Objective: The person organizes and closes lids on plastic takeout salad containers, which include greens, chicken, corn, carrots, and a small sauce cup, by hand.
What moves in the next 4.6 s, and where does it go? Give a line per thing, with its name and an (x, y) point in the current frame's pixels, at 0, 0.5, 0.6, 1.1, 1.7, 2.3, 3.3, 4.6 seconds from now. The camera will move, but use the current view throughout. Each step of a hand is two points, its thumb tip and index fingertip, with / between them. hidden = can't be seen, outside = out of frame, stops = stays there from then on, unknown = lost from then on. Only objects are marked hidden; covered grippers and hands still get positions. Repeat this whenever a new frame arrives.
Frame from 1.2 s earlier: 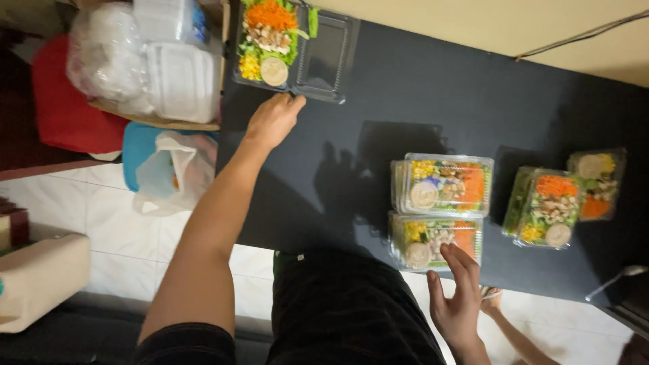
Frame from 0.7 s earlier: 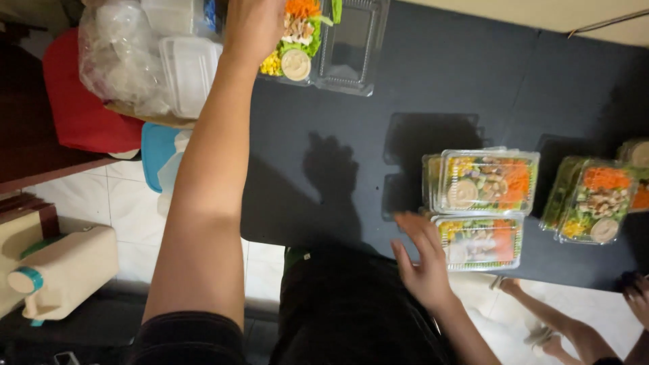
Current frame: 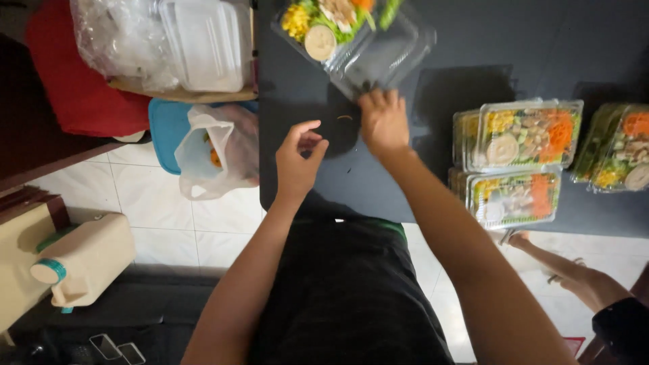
clear clamshell salad container: (340, 25) (369, 51) (371, 57) (360, 122) (352, 143) (350, 143) (349, 143) (340, 146)
small green lettuce piece: (389, 13) (389, 13) (389, 13) (389, 13) (367, 185) (396, 126) hidden hidden
left hand: (324, 142)/(319, 124) (343, 133)/(346, 129) (346, 133)/(351, 129) (335, 139)/(334, 138) (333, 150)/(334, 145) (323, 164)/(319, 150) (322, 187)/(313, 143) (327, 141)/(316, 111)
right hand: (363, 111)/(362, 107) (382, 146)/(381, 141) (385, 149)/(384, 144) (323, 203)/(326, 195) (370, 192)/(371, 183) (398, 139)/(404, 132) (399, 149)/(394, 121) (386, 137)/(388, 125)

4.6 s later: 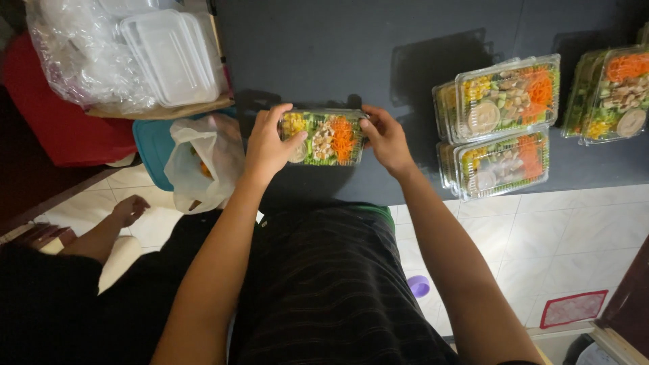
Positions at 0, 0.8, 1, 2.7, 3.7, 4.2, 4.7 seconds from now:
clear clamshell salad container: (322, 138) (322, 179) (321, 185) hidden (495, 163) hidden hidden
left hand: (305, 135)/(290, 108) (292, 161)/(290, 156) (289, 168)/(287, 164) unknown
right hand: (365, 121)/(365, 109) (361, 157)/(356, 158) (359, 161)/(355, 162) (375, 122)/(386, 95) (535, 152)/(540, 128) unknown

